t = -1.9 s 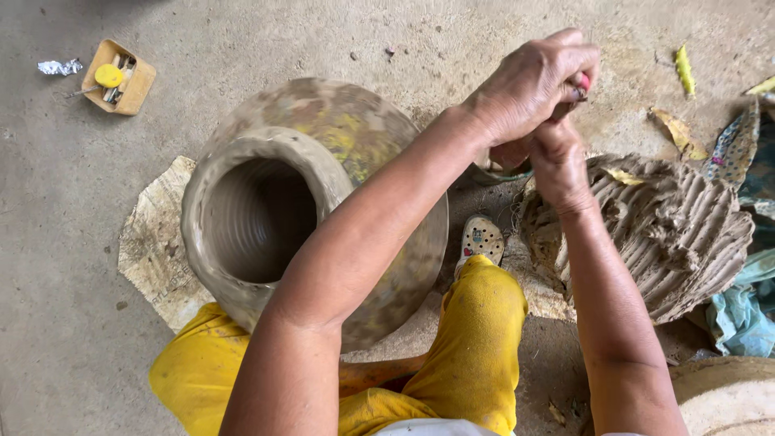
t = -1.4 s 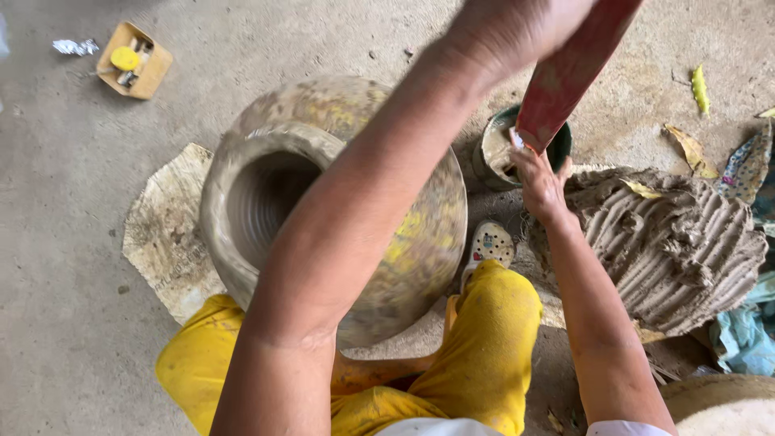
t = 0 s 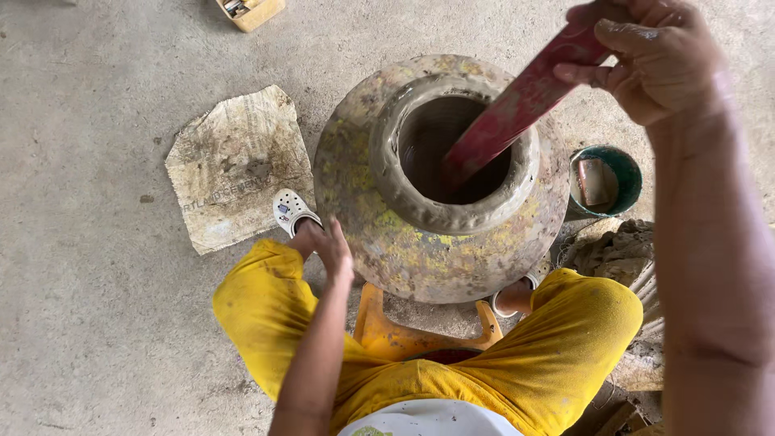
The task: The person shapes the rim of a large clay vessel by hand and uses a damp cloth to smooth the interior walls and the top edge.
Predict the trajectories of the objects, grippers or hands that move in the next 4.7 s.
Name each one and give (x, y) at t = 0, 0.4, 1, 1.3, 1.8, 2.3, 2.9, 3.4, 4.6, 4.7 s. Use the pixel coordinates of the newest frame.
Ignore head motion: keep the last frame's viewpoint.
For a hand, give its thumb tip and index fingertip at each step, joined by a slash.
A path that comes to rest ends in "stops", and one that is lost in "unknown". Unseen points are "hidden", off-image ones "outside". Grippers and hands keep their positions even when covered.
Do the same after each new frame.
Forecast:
long red shaping paddle: (527, 99) (477, 140) (482, 127) (483, 126) (484, 126) (483, 129) stops
round yellow-speckled pottery wheel: (441, 200) (431, 202) (431, 193) stops
left hand: (333, 215)/(307, 218) (341, 181)/(304, 172) (333, 189)/(300, 190) (376, 257)/(377, 257) (459, 334)/(464, 332) (324, 154)/(296, 155) (323, 157)/(285, 152) (450, 315)/(451, 314) (359, 233)/(353, 243) (414, 275)/(416, 280)
right hand: (601, 33)/(591, 14) (490, 125)/(495, 105) (499, 112)/(506, 89) (495, 110)/(500, 72) (493, 110)/(503, 76) (497, 115)/(509, 94) (497, 116)/(512, 96) (501, 115)/(510, 100) stops

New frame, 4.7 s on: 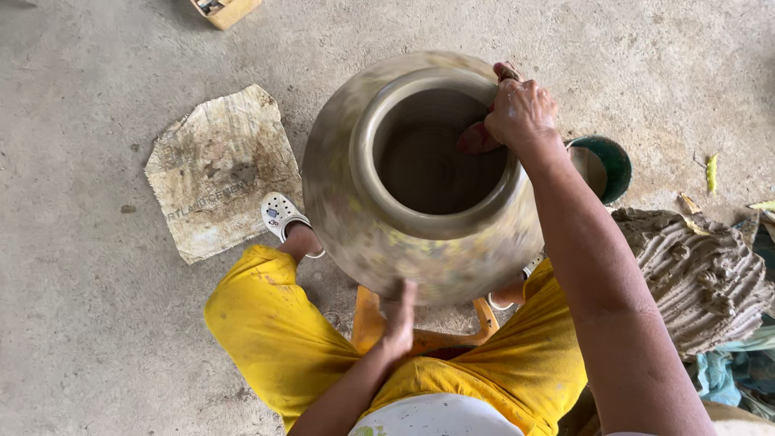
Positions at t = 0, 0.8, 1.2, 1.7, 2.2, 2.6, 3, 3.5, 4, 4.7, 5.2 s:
left hand: (412, 281)/(414, 285) (406, 295)/(408, 292) (329, 222)/(314, 233) (446, 333)/(446, 329) (302, 163)/(279, 165) (325, 214)/(292, 224) (373, 259)/(360, 254) (447, 329)/(444, 317) (447, 340)/(444, 325) (426, 342)/(423, 322) (330, 210)/(301, 220)
right hand: (498, 117)/(500, 101) (506, 115)/(510, 109) (505, 112)/(508, 105) (507, 115)/(511, 106) (507, 114)/(516, 105) (509, 115)/(515, 107) (507, 113)/(516, 106) (509, 114)/(519, 102) (514, 117)/(522, 104) (516, 114)/(523, 101) (515, 110)/(525, 101)

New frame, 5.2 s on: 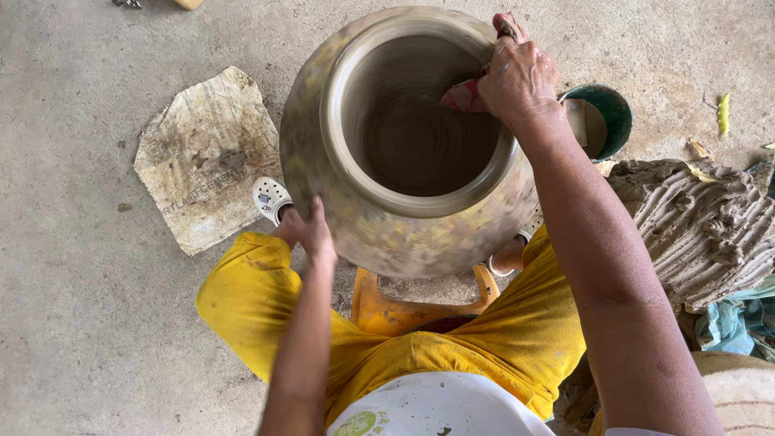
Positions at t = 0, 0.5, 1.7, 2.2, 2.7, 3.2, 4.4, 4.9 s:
long red shaping paddle: (466, 96) (464, 96) (466, 92) (462, 87) (463, 89) (465, 85) (465, 86) (469, 80)
left hand: (314, 198)/(288, 210) (270, 143)/(250, 144) (277, 139)/(259, 131) (428, 297)/(429, 293) (367, 258)/(374, 249) (322, 240)/(318, 240) (373, 247)/(371, 250) (338, 242)/(332, 246)

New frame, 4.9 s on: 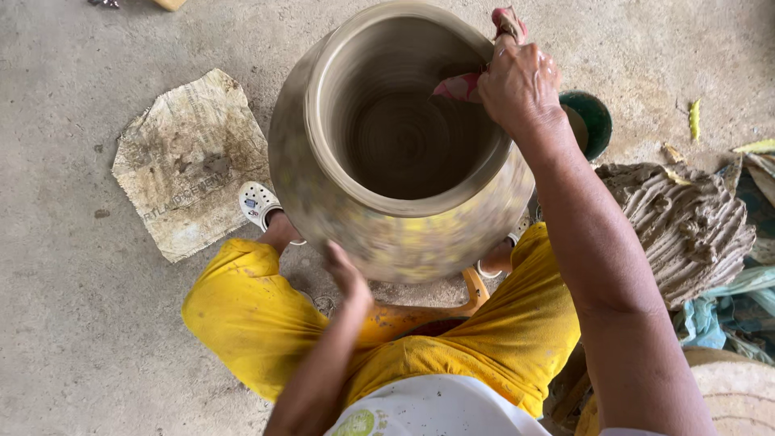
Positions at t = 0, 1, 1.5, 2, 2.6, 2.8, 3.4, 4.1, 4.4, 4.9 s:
left hand: (332, 246)/(325, 251) (273, 157)/(251, 167) (448, 310)/(443, 301) (316, 198)/(315, 193) (316, 220)/(300, 234) (260, 175)/(250, 180) (266, 182)/(246, 186) (267, 169)/(247, 170) (344, 246)/(328, 252) (334, 237)/(324, 237)

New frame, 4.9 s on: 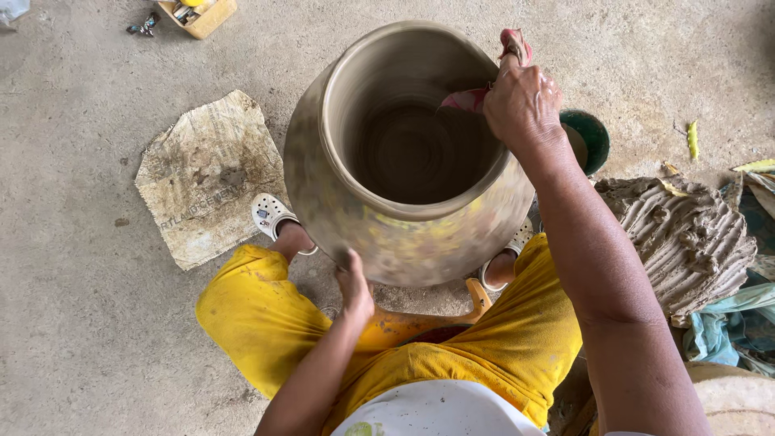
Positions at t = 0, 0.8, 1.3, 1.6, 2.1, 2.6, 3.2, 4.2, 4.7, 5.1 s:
long red shaping paddle: (470, 101) (475, 112) (479, 114) (482, 116) (475, 114) (481, 120) (485, 124) (481, 133) (648, 39) (711, 114)
large wet clay vessel: (417, 121) (417, 119) (420, 121) (421, 123) (415, 118) (419, 119) (419, 119) (413, 119) (407, 114) (393, 113)
left hand: (342, 243)/(332, 245) (417, 311)/(415, 297) (385, 290)/(387, 289) (288, 184)/(266, 195) (432, 314)/(430, 303) (428, 321)/(425, 303) (219, 201)/(226, 201) (248, 194)/(248, 190) (289, 181)/(281, 175) (280, 184)/(269, 175)
right hand: (502, 85)/(511, 69) (492, 95)/(505, 87) (498, 99)/(514, 83) (497, 101)/(514, 87) (481, 90)/(503, 85) (505, 89)/(515, 85) (504, 98)/(517, 90) (503, 106)/(518, 98) (605, 50)/(622, 36) (732, 66)/(732, 56)

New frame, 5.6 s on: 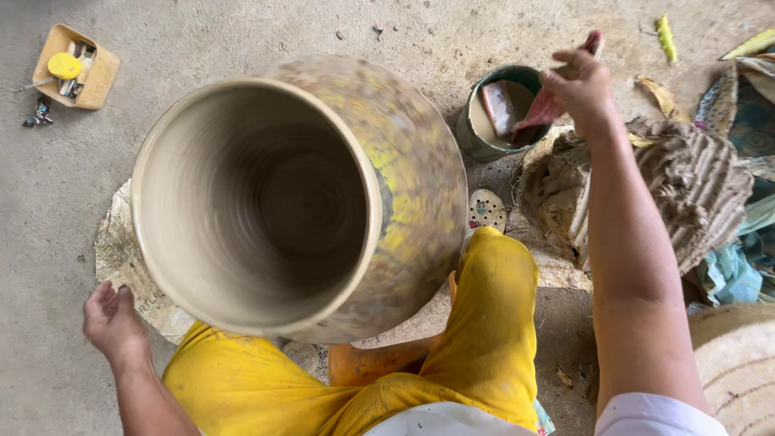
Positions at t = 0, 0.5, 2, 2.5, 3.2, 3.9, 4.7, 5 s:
long red shaping paddle: (547, 103) (550, 121) stops
rectangular orange scraper: (499, 109) (492, 116) (434, 169) (420, 177) (421, 176) (432, 176) (420, 156) (421, 155)
large wet clay vessel: (258, 206) (258, 206) (258, 206) (266, 193) stops
left hand: (129, 292)/(113, 282) (139, 293)/(138, 290) outside/(369, 424) (350, 194)/(383, 167) (367, 188)/(394, 150) (424, 184)/(453, 165) (450, 185)/(445, 182) (452, 187)/(448, 176)
right hand: (546, 77)/(556, 59) (489, 134)/(508, 124) (441, 165)/(444, 153) (416, 179)/(408, 153) (408, 181)/(399, 166) (409, 177)/(406, 165) (410, 179)/(412, 159) (408, 179)/(413, 158)

